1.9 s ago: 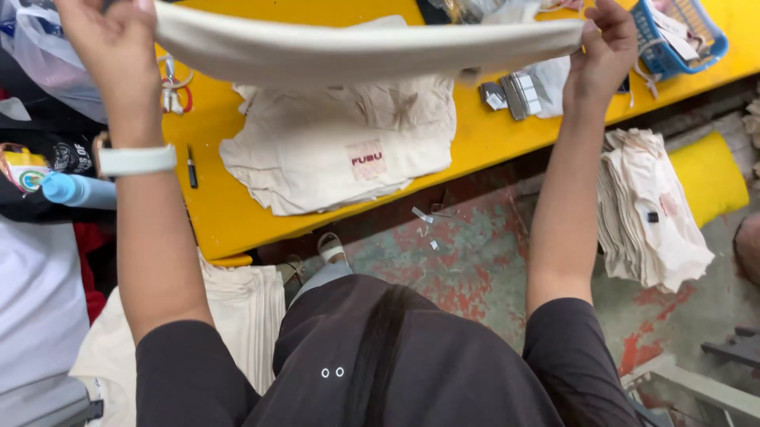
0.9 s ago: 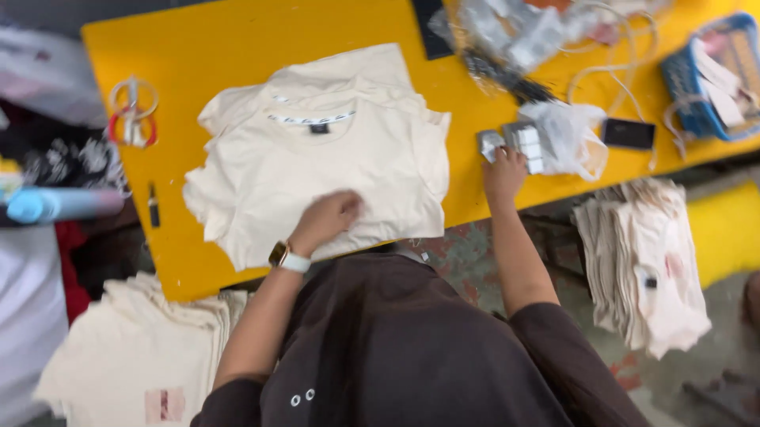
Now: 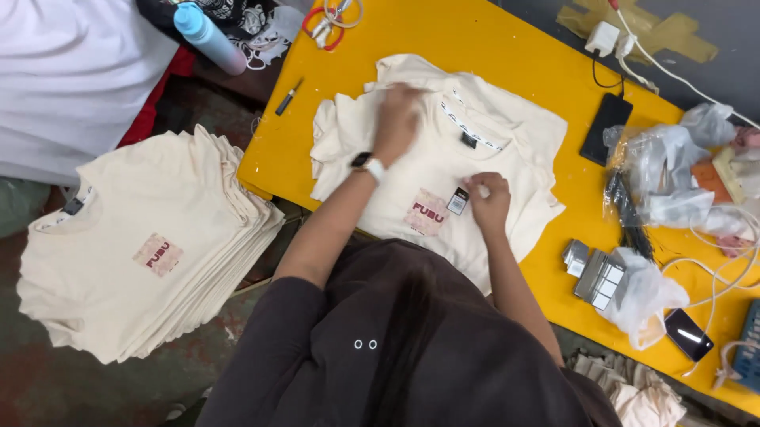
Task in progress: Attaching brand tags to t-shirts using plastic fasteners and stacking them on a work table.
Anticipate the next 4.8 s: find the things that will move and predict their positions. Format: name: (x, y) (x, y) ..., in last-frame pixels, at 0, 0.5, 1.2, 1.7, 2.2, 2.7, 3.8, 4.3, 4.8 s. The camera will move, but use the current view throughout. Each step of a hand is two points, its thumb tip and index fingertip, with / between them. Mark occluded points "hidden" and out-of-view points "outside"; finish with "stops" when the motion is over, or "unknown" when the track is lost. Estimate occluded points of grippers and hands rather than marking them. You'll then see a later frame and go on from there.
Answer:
black thread snips: (287, 98) (300, 69) (456, 123) (463, 128) (307, 95) (308, 101) stops
small barcode tag: (458, 200) (454, 202) (454, 202) (454, 202) (454, 202) (457, 200) (481, 233) (368, 290) (298, 334)
left hand: (411, 114)/(421, 92) (301, 78)/(298, 78) (451, 140)/(449, 130) (456, 137)/(451, 131) (305, 101)/(298, 89) (465, 199)/(476, 187) (481, 249)/(489, 235) (366, 317)/(370, 301) (288, 369)/(288, 352)
right hand: (461, 181)/(467, 182) (465, 148)/(472, 140) (468, 138)/(468, 139) (475, 137)/(473, 138) (516, 312)/(516, 323) (577, 305)/(585, 312) unknown

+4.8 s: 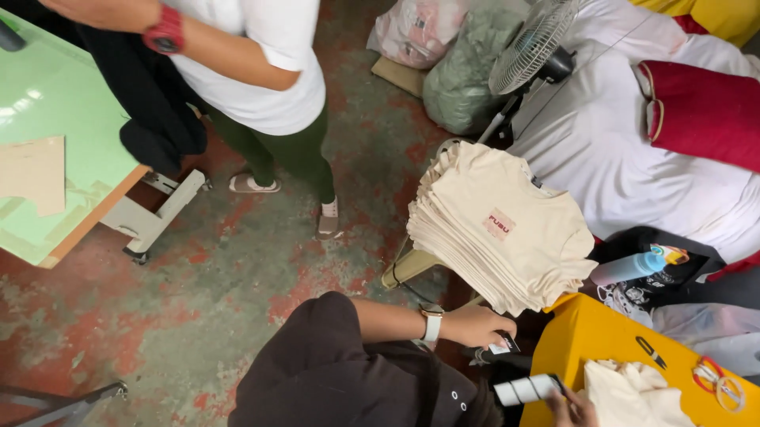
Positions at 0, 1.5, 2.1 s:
small barcode tag: (503, 344) (518, 348) (513, 403)
long black-and-white brand tag: (526, 389) (494, 357) (494, 399)
left hand: (504, 342)/(511, 341) (511, 349)/(514, 345) (520, 392)/(529, 397)
right hand: (545, 377)/(552, 377) (522, 356)/(533, 351) (526, 408)/(532, 411)

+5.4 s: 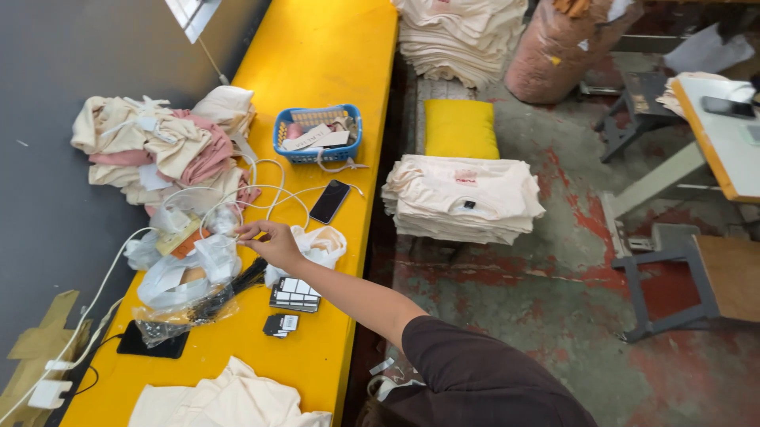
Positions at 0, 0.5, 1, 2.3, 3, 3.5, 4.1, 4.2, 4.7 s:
thin black plastic fastener: (235, 237) outside outside outside hidden hidden hidden hidden outside
right hand: (238, 241)/(241, 239) outside outside outside outside outside outside outside outside

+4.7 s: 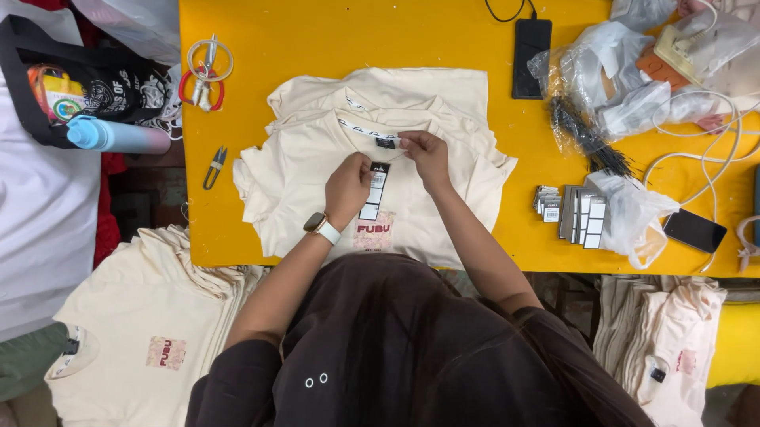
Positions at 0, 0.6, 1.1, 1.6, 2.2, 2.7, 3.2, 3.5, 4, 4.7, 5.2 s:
small barcode tag: (379, 176) (410, 190) (405, 183) (401, 180) (404, 175) (388, 168) (385, 164) (383, 164) (383, 165) hidden hidden
long black-and-white brand tag: (374, 192) (394, 203) (391, 198) (386, 195) (397, 178) (379, 189) (376, 183) (376, 183) (376, 182) (378, 190) (367, 202)
thin black plastic fastener: (394, 142) (417, 192) (418, 190) (416, 186) (414, 179) (385, 144) (373, 137) (373, 139) (373, 141) (376, 147) (380, 148)
left hand: (369, 173)/(368, 166) (387, 145)/(384, 146) (390, 143)/(385, 147) (387, 149)/(382, 151) (414, 204)/(425, 198) (380, 148)/(379, 141) (365, 143)/(368, 140) (363, 143)/(369, 140) (365, 145)/(371, 143) (371, 147)/(374, 151) (340, 141)/(321, 117)
right hand: (404, 140)/(401, 135) (406, 149)/(406, 146) (398, 149)/(403, 132) (393, 155)/(401, 138) (385, 149)/(387, 132) (379, 129)/(378, 122) (379, 134)/(375, 131) (375, 134)/(372, 133) (374, 136)/(370, 135) (368, 143)/(367, 145) (336, 111)/(327, 108)

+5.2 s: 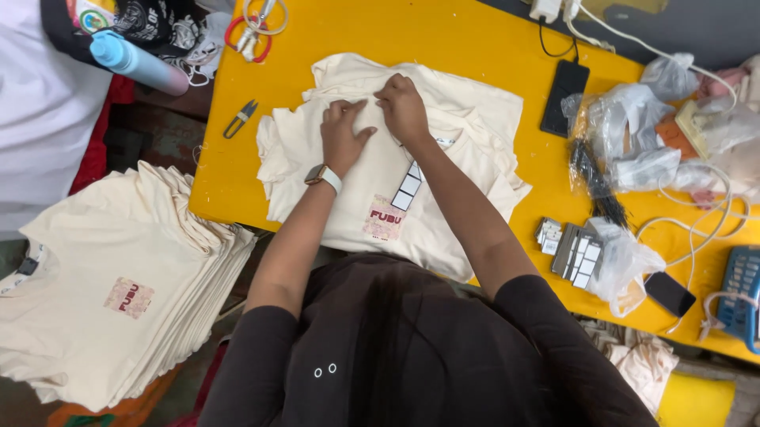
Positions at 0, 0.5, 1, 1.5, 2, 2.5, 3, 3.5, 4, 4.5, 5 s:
cream FUBU t-shirt: (392, 184) (392, 184) (392, 184) (393, 177) (384, 197) (259, 357) (51, 335) (87, 296) (95, 287) stops
cream FUBU t-shirt: hidden hidden hidden hidden (303, 297) (303, 297) (303, 297) (303, 297) (303, 297) (369, 238) (392, 200)
left hand: (376, 128)/(365, 100) (378, 133)/(367, 103) (248, 187)/(248, 193) (274, 197)/(268, 198) (221, 250)/(215, 239) outside outside outside (131, 280)/(128, 269) (321, 223)/(324, 216) (344, 182)/(350, 179)
right hand: (381, 99)/(374, 94) (408, 79)/(410, 85) (596, 179)/(611, 193) (473, 277)/(482, 271) (524, 243)/(517, 252) (344, 237)/(341, 236) (46, 196)/(29, 187) (192, 250)/(186, 246) (289, 301)/(288, 290) (464, 244)/(468, 232) (521, 196)/(519, 195)

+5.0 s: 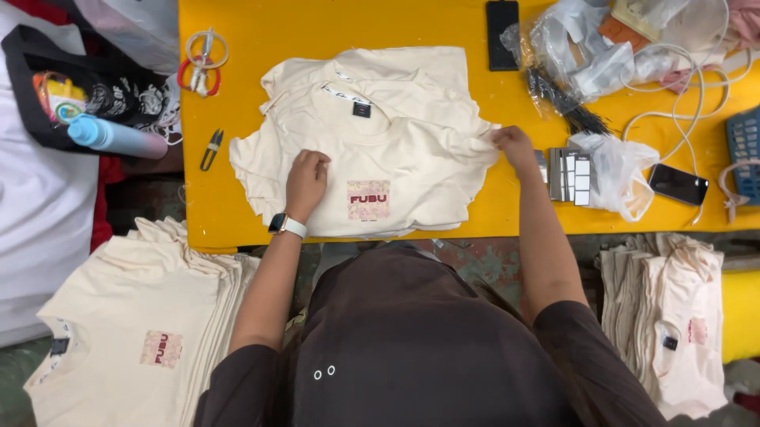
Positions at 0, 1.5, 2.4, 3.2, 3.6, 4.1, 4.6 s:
small barcode tag: hidden (543, 170) (508, 177) (515, 154) (505, 112) (492, 143) (540, 177)
long black-and-white brand tag: hidden (578, 176) (585, 177) (574, 181) (499, 142) (483, 154) (528, 176)
thin black plastic fastener: hidden hidden hidden hidden hidden (629, 126) (667, 135)
left hand: (322, 166)/(327, 161) (476, 137)/(489, 129) (506, 178)/(503, 174) (514, 155)/(509, 154) (500, 122)/(495, 119) (490, 142)/(492, 134) (536, 175)/(538, 173)
right hand: (497, 134)/(496, 134) (539, 176)/(540, 180) (588, 182)/(593, 184) (579, 179)/(583, 179) (615, 127)/(615, 115) (646, 125)/(645, 124) (679, 140)/(680, 133)

